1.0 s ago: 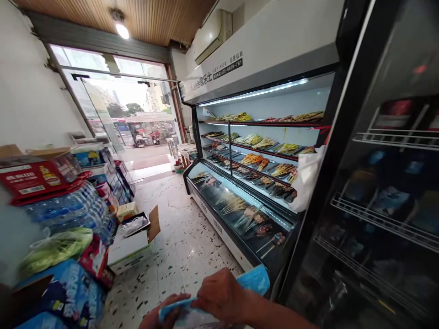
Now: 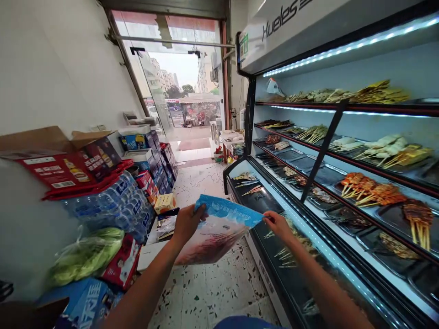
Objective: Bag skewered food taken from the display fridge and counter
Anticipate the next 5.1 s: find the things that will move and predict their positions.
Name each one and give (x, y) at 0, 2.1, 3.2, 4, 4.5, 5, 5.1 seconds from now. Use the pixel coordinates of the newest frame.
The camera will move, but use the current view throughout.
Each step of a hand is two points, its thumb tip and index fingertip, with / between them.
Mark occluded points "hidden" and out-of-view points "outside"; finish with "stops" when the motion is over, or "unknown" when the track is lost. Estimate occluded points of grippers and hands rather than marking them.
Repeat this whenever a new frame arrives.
clear plastic bag of meat skewers with blue top and magenta label: (217, 231) (221, 115) (225, 120) stops
left hand: (205, 205)/(205, 216) (224, 108)/(224, 111) (231, 113)/(232, 115) (232, 114)/(233, 115) (232, 110)/(233, 112) (230, 107)/(232, 109) (230, 107)/(232, 109)

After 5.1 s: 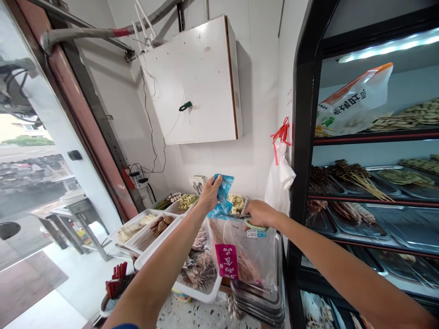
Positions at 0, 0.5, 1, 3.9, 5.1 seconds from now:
scissors with pale green handles: (250, 221) (251, 223) (246, 220) (267, 246) (267, 246)
left hand: (221, 176)/(222, 181) (231, 208)/(226, 213) (229, 205)/(226, 210) outside unknown

